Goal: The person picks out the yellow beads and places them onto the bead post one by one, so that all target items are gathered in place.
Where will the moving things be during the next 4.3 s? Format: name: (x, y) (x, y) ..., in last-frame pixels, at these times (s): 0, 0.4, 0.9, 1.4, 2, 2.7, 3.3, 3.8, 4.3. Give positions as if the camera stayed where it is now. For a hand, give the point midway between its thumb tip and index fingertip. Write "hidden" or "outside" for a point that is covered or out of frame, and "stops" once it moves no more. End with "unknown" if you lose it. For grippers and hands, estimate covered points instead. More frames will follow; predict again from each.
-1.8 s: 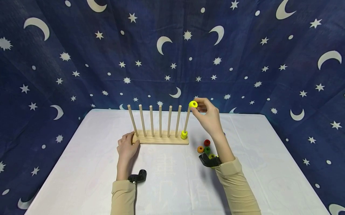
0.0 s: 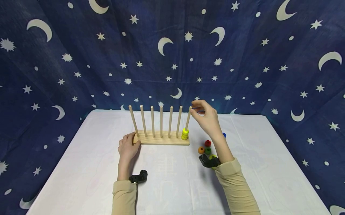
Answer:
right hand: (193, 107) (195, 109) (201, 117) (206, 127) (212, 137) (218, 145) (221, 154) (223, 157) (221, 159)

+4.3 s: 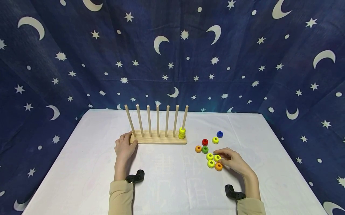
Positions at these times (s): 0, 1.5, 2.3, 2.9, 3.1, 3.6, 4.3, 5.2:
yellow bead: (217, 158) (217, 153) (211, 144) (205, 135) (204, 131) (201, 124) (197, 111) (189, 103)
right hand: (218, 157) (218, 154) (211, 145) (206, 136) (204, 133) (201, 124) (197, 112) (188, 103)

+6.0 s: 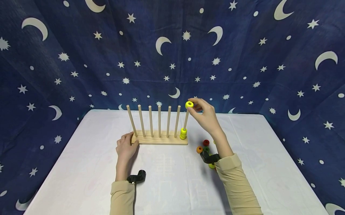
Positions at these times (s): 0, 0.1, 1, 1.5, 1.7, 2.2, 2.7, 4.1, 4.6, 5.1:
yellow bead: (189, 105) (189, 105) (184, 128) stops
right hand: (190, 104) (189, 105) (191, 107) (194, 111) (196, 114) (201, 122) (207, 133) (215, 158) stops

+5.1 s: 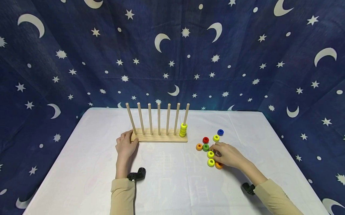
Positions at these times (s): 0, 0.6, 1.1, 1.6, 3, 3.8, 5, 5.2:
yellow bead: (211, 154) (212, 153) (212, 150) (210, 144) (201, 124) (197, 111) (189, 103) (189, 104)
right hand: (213, 156) (213, 156) (214, 152) (212, 147) (202, 127) (199, 113) (191, 105) (190, 105)

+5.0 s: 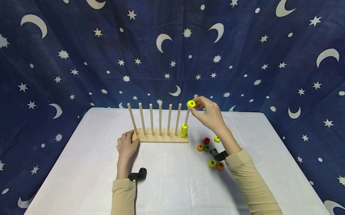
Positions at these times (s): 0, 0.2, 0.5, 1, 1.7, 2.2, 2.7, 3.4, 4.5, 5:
yellow bead: (191, 104) (190, 104) (189, 105) (187, 110) (186, 123) stops
right hand: (192, 106) (192, 106) (191, 106) (191, 107) (195, 112) (201, 123) (206, 134) (211, 149) (212, 165) (213, 165)

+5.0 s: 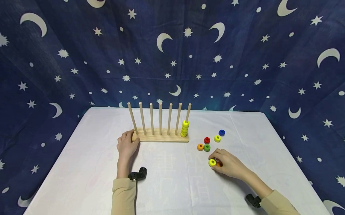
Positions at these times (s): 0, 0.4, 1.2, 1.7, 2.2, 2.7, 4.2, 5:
yellow bead: (212, 162) (212, 162) (212, 159) (211, 151) (209, 143) (205, 133) (197, 107) (190, 102)
right hand: (213, 165) (213, 165) (212, 161) (210, 154) (208, 144) (205, 135) (196, 108) (190, 102)

